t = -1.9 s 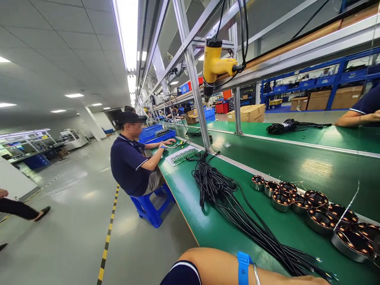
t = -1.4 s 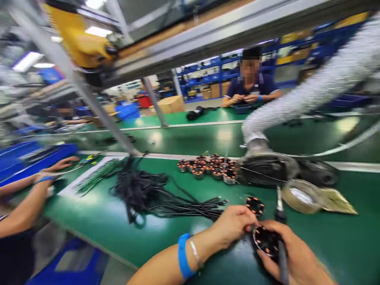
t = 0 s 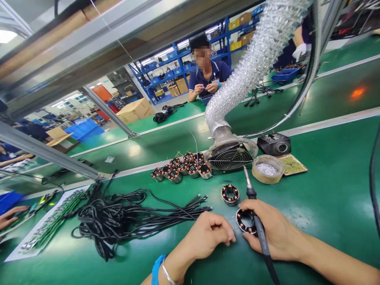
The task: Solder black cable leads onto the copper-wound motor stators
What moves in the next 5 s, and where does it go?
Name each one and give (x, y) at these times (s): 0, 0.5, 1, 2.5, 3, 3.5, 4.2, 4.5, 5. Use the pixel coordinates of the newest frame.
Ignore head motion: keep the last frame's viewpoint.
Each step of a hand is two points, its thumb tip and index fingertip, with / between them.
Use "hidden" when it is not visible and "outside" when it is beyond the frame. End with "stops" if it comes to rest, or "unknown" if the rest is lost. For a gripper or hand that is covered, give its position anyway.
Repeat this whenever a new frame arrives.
soldering iron: (257, 220) (257, 221) (256, 220) hidden (265, 220) (257, 225) (250, 221) (255, 217) (248, 229)
copper-wound motor stator: (248, 220) (247, 221) (247, 221) hidden (245, 227) (247, 226) (240, 224) (240, 225) (239, 227)
black cable: hidden hidden hidden (73, 184) (204, 217) (222, 225) (225, 219) (225, 219) (221, 218)
thin solder wire: hidden hidden hidden hidden (204, 187) (181, 137) (172, 121) stops
left hand: (238, 235)/(235, 244) (239, 210)/(234, 221) (233, 206)/(228, 214) (67, 170)/(71, 181) (205, 223)/(200, 225) (225, 211)/(230, 226) (226, 215)/(228, 232) (229, 218)/(232, 222) (226, 207)/(223, 220)

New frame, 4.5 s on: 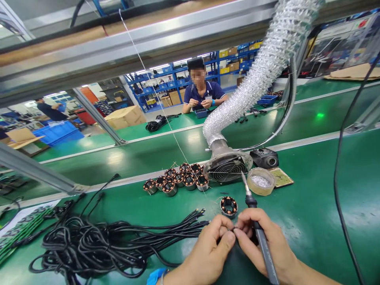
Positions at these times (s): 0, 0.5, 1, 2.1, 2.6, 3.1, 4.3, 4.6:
soldering iron: (258, 228) (253, 240) (257, 225) (294, 231) (290, 233) (288, 248) (289, 243) (289, 243)
left hand: (234, 230)/(234, 235) (229, 219)/(225, 234) (232, 225)/(228, 236) (226, 222)/(226, 229) stops
right hand: (239, 230)/(240, 223) (234, 235)/(234, 232) (239, 223)/(236, 218) (273, 222)/(266, 221) (267, 224)/(261, 223) (268, 240)/(259, 234) (267, 234)/(259, 229) (269, 233)/(262, 229)

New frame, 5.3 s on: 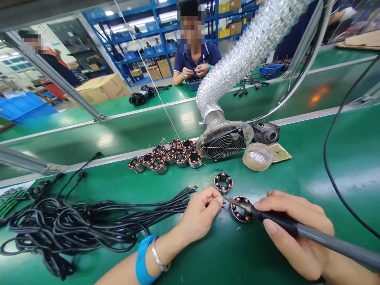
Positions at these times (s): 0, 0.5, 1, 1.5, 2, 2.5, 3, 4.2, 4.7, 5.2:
soldering iron: (293, 226) (288, 246) (292, 246) (296, 244) (297, 233) (259, 217) (253, 218) (257, 220) (257, 217) (256, 222)
left hand: (222, 198)/(219, 208) (222, 197)/(219, 206) (222, 198)/(219, 206) (221, 199)/(219, 207) (223, 198)/(219, 207) (229, 208)/(222, 215) (222, 212)/(221, 216) (227, 208)/(224, 218) (228, 209)/(224, 217) (232, 200)/(225, 212)
right hand: (269, 217)/(260, 212) (265, 231)/(252, 225) (272, 231)/(260, 226) (274, 228)/(261, 220) (275, 217)/(268, 204) (234, 204)/(226, 201) (239, 210)/(229, 208) (238, 207)/(227, 204) (239, 208)/(228, 201) (242, 208)/(228, 200)

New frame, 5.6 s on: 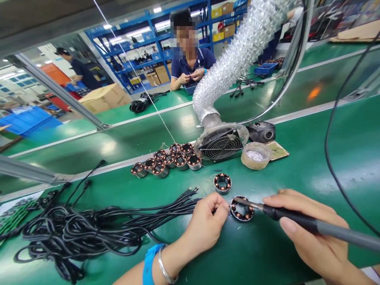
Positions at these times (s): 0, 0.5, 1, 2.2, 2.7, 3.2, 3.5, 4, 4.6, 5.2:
soldering iron: (303, 222) (300, 214) (295, 237) (287, 225) (263, 231) (261, 232) (266, 226) (261, 227) (259, 232) (319, 254)
left hand: (228, 203)/(223, 214) (227, 202)/(224, 213) (228, 203)/(225, 214) (228, 202)/(224, 218) (226, 214)/(227, 219) (238, 207)/(228, 219) stops
right hand: (280, 215)/(267, 206) (277, 207)/(269, 204) (276, 232)/(265, 226) (258, 208)/(251, 201) (246, 216)/(234, 216) (245, 217)/(233, 220) (246, 225)/(242, 216) (247, 216)/(236, 208) (243, 216)/(232, 207) (290, 241)/(276, 229)

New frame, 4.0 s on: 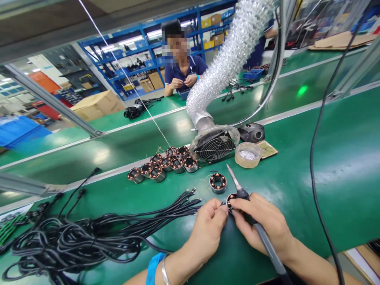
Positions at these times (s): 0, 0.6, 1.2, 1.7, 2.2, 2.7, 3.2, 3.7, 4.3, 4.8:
soldering iron: (254, 220) (252, 225) (303, 238) (299, 249) (304, 250) (303, 250) (286, 196) (244, 213) (245, 206) (244, 200)
black cable: (223, 203) (222, 205) (226, 205) (226, 205) (226, 204) (226, 204) (225, 206) (214, 206) (218, 203) (219, 204)
left hand: (231, 202)/(221, 216) (232, 201)/(220, 216) (232, 203)/(222, 216) (233, 203)/(223, 216) (233, 205)/(223, 216) (232, 203)/(222, 217) (230, 204)/(226, 218) (230, 207)/(224, 214) (225, 199)/(223, 208) (221, 199)/(218, 209)
right hand: (241, 211)/(230, 204) (238, 211)/(227, 204) (279, 229)/(267, 220) (277, 238)/(263, 229) (281, 237)/(267, 228) (280, 239)/(266, 230) (267, 181)/(260, 170) (235, 207)/(225, 209) (236, 208)/(227, 202) (235, 203)/(228, 196)

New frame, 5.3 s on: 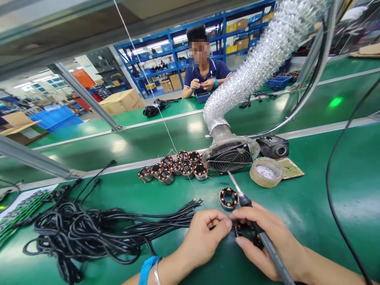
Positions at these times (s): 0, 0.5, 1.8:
soldering iron: (259, 230) (257, 232) (265, 234)
copper-wound motor stator: (246, 230) (238, 243) outside
copper-wound motor stator: (229, 199) (229, 199) (250, 231)
black cable: (229, 224) (169, 264) outside
left hand: (234, 221)/(232, 231) (240, 254)/(243, 238) (234, 223)/(229, 228)
right hand: (245, 233)/(235, 217) (246, 228)/(238, 224) (248, 241)/(244, 223)

